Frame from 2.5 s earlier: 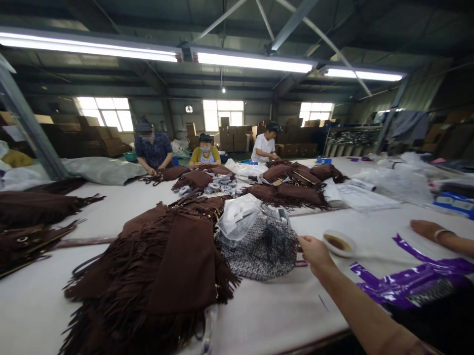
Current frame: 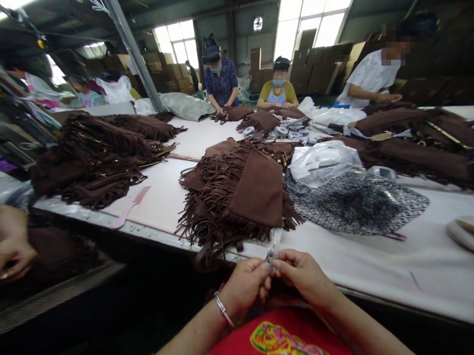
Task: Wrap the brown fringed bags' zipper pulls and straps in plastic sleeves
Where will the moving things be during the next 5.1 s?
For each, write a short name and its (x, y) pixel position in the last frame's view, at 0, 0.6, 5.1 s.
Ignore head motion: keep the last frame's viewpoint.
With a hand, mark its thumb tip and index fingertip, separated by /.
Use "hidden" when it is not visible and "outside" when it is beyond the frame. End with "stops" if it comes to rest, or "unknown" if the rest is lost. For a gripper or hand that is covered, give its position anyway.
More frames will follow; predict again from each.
brown fringed bag with wrist strap: (253, 189) (253, 189) (246, 197)
left hand: (273, 263)/(273, 277) (272, 265)/(266, 273) (272, 230)/(274, 241)
right hand: (272, 263)/(277, 274) (267, 253)/(267, 260) (316, 187)/(315, 194)

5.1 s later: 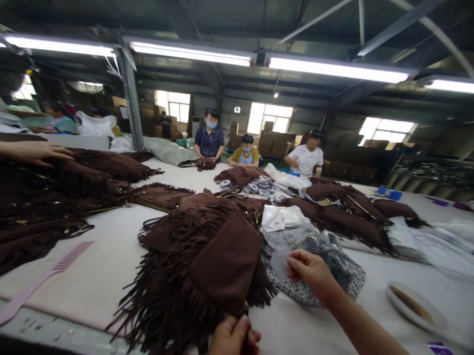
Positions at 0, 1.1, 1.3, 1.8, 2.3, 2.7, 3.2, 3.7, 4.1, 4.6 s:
small clear plastic zipper-pull sleeve: (280, 263) outside outside outside outside outside outside outside outside (254, 347)
left hand: (248, 316)/(250, 332) (255, 320)/(257, 328) (253, 313)/(255, 318) (254, 312)/(255, 315) (253, 319)/(255, 321) (253, 318)/(254, 321) (253, 320)/(254, 323) (253, 322)/(255, 328) (249, 324)/(253, 326) (250, 347)/(254, 332)
right hand: (287, 258)/(287, 264) (271, 338)/(272, 353) outside outside outside outside outside outside (263, 352)/outside (252, 327)/(252, 336)

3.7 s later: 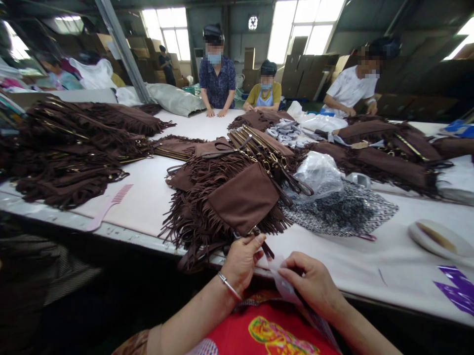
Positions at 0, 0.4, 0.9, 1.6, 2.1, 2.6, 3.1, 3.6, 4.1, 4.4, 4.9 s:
small clear plastic zipper-pull sleeve: (283, 282) (274, 265) (264, 252) (269, 258) (286, 277) (289, 278) (294, 281) (293, 281) (286, 276) (267, 251) (266, 250)
left hand: (264, 237)/(266, 241) (261, 238)/(264, 240) (260, 251)/(264, 243) (268, 257)/(267, 260) (257, 239)/(259, 243) (257, 239)/(258, 242) (258, 238)/(257, 241) (259, 238)/(258, 240) (259, 237)/(259, 240) (254, 240)/(258, 242) (260, 239)/(263, 241)
right hand: (282, 270)/(286, 277) (271, 255)/(273, 259) (264, 240)/(263, 246) (265, 243)/(265, 246) (279, 261)/(277, 265) (285, 263)/(282, 267) (290, 267)/(289, 270) (287, 265)/(285, 269) (279, 253)/(278, 260) (266, 238)/(264, 242) (262, 232)/(261, 237)

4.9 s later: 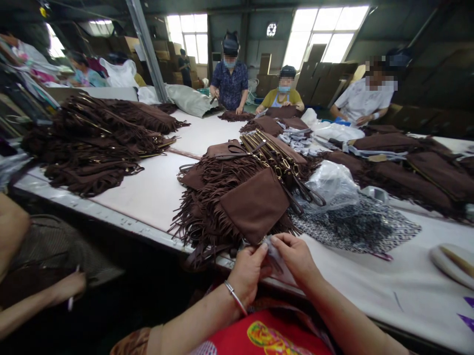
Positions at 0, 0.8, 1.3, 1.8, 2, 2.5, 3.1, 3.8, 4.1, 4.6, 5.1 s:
brown fringed bag with wrist strap: (253, 204) (255, 204) (256, 205) (258, 207) (257, 209) (257, 208) (254, 204) (233, 214) (233, 214) (237, 217) (241, 216)
long clear plastic strap sleeve: hidden hidden (241, 264) (237, 272) (234, 276) (235, 277) (223, 263) (207, 314) (204, 316) (200, 320) (196, 324)
small clear plastic zipper-pull sleeve: (275, 256) (276, 266) (281, 264) (274, 257) (272, 260) (269, 253) (257, 249) (209, 253) (208, 257) (207, 264) hidden
left hand: (269, 245)/(272, 247) (272, 247)/(272, 247) (278, 244)/(279, 246) (271, 253)/(271, 259) (270, 257)/(273, 268) (269, 256)/(272, 272) (255, 254)/(257, 264) (211, 256)/(218, 257) (208, 261)/(216, 259) (213, 260)/(218, 262) (219, 255)/(220, 266)
right hand: (272, 239)/(269, 243) (270, 241)/(268, 248) (278, 239)/(273, 241) (280, 250)/(269, 249) (277, 250)/(269, 253) (272, 249)/(272, 250) (264, 246)/(267, 244) (214, 249)/(204, 243) (211, 257)/(203, 259) (215, 256)/(217, 258) (221, 260)/(220, 258)

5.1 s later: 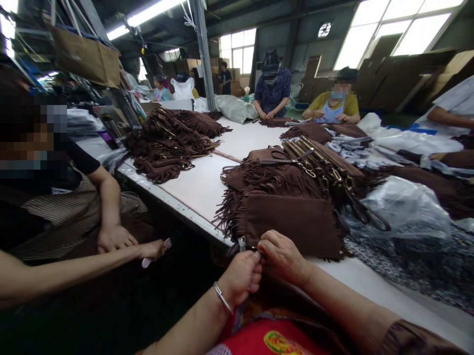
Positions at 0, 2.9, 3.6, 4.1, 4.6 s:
long clear plastic strap sleeve: (238, 306) hidden hidden (252, 254) (252, 256)
right hand: (262, 256)/(262, 255) outside unknown

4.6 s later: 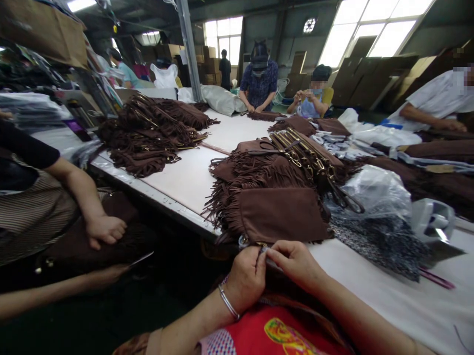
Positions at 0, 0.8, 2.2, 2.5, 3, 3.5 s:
brown fringed bag with wrist strap: (278, 212) (279, 213) (285, 220) stops
long clear plastic strap sleeve: (243, 244) (243, 245) (253, 259) (253, 248) (252, 252) (254, 255)
small clear plastic zipper-pull sleeve: (264, 252) (264, 256) (285, 298) (293, 297) (285, 294) (285, 294)
left hand: (263, 256)/(268, 256) (261, 260)/(261, 262) (285, 269)/(282, 290) (273, 266)/(275, 275) (281, 267)/(279, 272) (279, 269)/(279, 277)
right hand: (268, 251)/(271, 263) (268, 255)/(272, 264) (284, 264)/(284, 273) (285, 265)/(282, 271) (282, 268)/(278, 277) (277, 269)/(279, 279)

